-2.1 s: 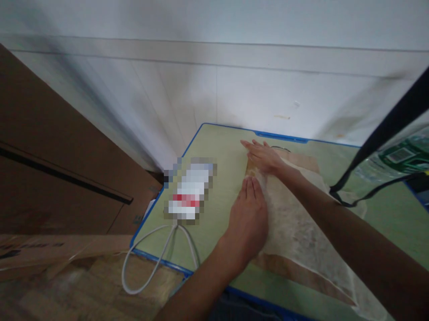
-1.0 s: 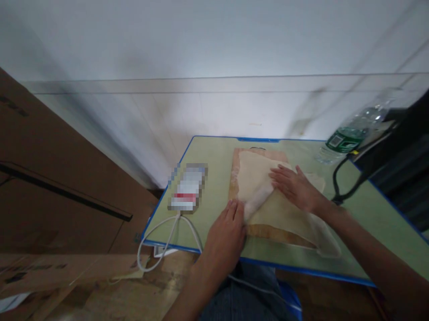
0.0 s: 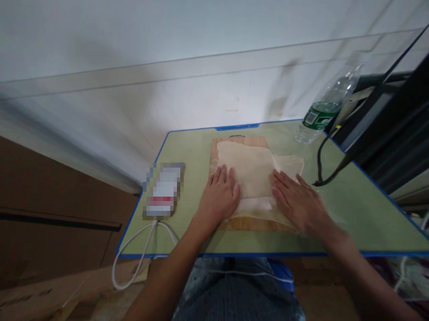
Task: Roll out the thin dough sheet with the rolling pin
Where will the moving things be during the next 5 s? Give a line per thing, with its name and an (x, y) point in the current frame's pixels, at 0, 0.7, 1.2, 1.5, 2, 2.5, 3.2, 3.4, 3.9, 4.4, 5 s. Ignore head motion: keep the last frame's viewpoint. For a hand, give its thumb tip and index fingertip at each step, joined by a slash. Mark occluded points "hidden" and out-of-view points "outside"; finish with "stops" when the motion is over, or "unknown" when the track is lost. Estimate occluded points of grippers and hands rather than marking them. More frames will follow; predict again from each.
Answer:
wooden rolling pin: (255, 204) (262, 221) (262, 224) (256, 199) (256, 200) (258, 205) (258, 228) (255, 232) (254, 230) (251, 196) (246, 175)
left hand: (238, 184)/(232, 170) (239, 209)/(241, 186) (238, 212)/(237, 188) (235, 178)/(234, 165) (236, 179)/(233, 165) (239, 184)/(236, 171) (242, 221)/(240, 197) (243, 236)/(243, 213) (230, 232)/(234, 221) (236, 201)/(230, 178) (235, 155)/(227, 152)
right hand: (274, 189)/(268, 177) (285, 216)/(278, 195) (288, 227)/(284, 199) (276, 187)/(272, 176) (279, 189)/(276, 178) (281, 196)/(275, 184) (281, 233)/(283, 207) (281, 241)/(278, 221) (285, 241)/(280, 224) (268, 204)/(269, 180) (256, 167)/(253, 155)

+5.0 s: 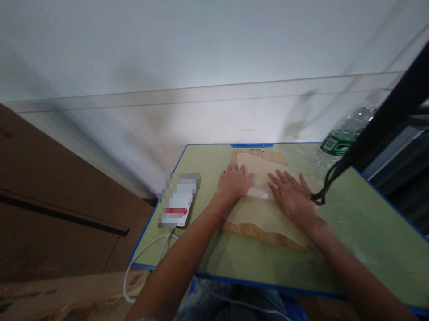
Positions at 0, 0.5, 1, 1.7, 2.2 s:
wooden rolling pin: (261, 193) (268, 185) (265, 178) (265, 188) (261, 198)
thin dough sheet: (265, 203) (265, 203) (265, 203) (265, 203) (272, 197)
left hand: (252, 173)/(243, 169) (262, 177)/(255, 171) (258, 166)/(255, 164) (263, 186)/(258, 175) (231, 212)/(236, 202)
right hand: (273, 187)/(270, 174) (267, 170)/(263, 161) (263, 172)/(260, 160) (265, 181)/(262, 171) (275, 208)/(272, 200)

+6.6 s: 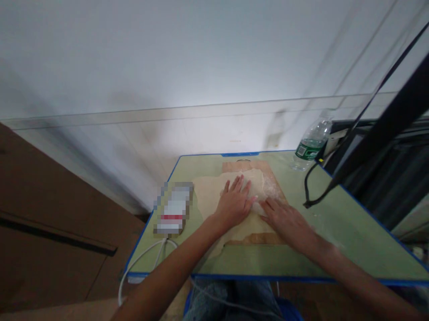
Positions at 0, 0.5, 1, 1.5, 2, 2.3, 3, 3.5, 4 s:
wooden rolling pin: (257, 206) (264, 201) (267, 195) (274, 195) (263, 208) (260, 209) (270, 207) (279, 205) (257, 204)
left hand: (255, 198)/(250, 185) (267, 181)/(262, 175) (280, 167)/(272, 172) (284, 162)/(277, 168) (253, 188)/(253, 177) (249, 188)/(244, 173) (268, 174)/(273, 165) (291, 176)/(285, 178) (253, 181)/(257, 178)
right hand: (263, 213)/(260, 208) (267, 213)/(270, 197) (270, 207)/(272, 190) (274, 201)/(276, 191) (273, 224)/(272, 209) (266, 231)/(271, 212) (273, 233)/(279, 204) (282, 227)/(288, 200) (253, 234)/(246, 213)

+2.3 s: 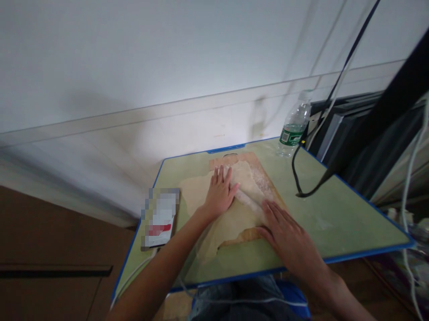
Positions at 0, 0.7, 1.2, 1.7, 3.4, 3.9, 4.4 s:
wooden rolling pin: (251, 204) (260, 200) (269, 197) (247, 200) (269, 199) (250, 200) (270, 200)
left hand: (237, 184)/(231, 169) (255, 166)/(259, 156) (278, 165)/(273, 167) (241, 176)/(245, 172) (276, 170)/(273, 173) (244, 172)/(246, 166) (279, 166)/(273, 167)
right hand: (258, 227)/(262, 205) (266, 227)/(268, 197) (274, 219)/(276, 191) (246, 232)/(237, 211) (272, 225)/(274, 198) (259, 226)/(247, 203) (279, 224)/(273, 196)

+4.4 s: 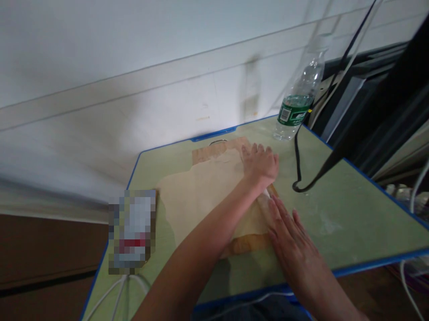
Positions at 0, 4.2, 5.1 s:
wooden rolling pin: (265, 201) (245, 183) (199, 146)
thin dough sheet: (211, 201) (211, 201) (218, 207)
left hand: (275, 155)/(268, 155) (237, 164)/(236, 168) (167, 186)/(167, 185)
right hand: (275, 234)/(268, 203) (266, 210)/(244, 195) (213, 156)/(213, 150)

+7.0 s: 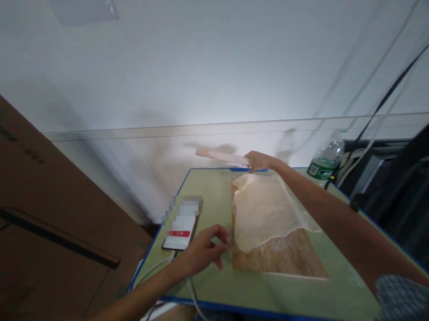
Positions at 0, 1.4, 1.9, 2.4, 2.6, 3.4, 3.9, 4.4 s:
wooden rolling pin: (229, 159) hidden (309, 190) (304, 189) (283, 199) (267, 211) stops
thin dough sheet: (267, 210) (262, 209) (260, 204) (261, 203) (260, 208) (260, 203) stops
left hand: (228, 249)/(227, 243) (233, 172)/(229, 173) (242, 223)/(242, 210) (237, 238)/(245, 236) (238, 231)/(242, 227) (245, 202)/(245, 201) (245, 204)/(245, 201) (244, 203)/(243, 195)

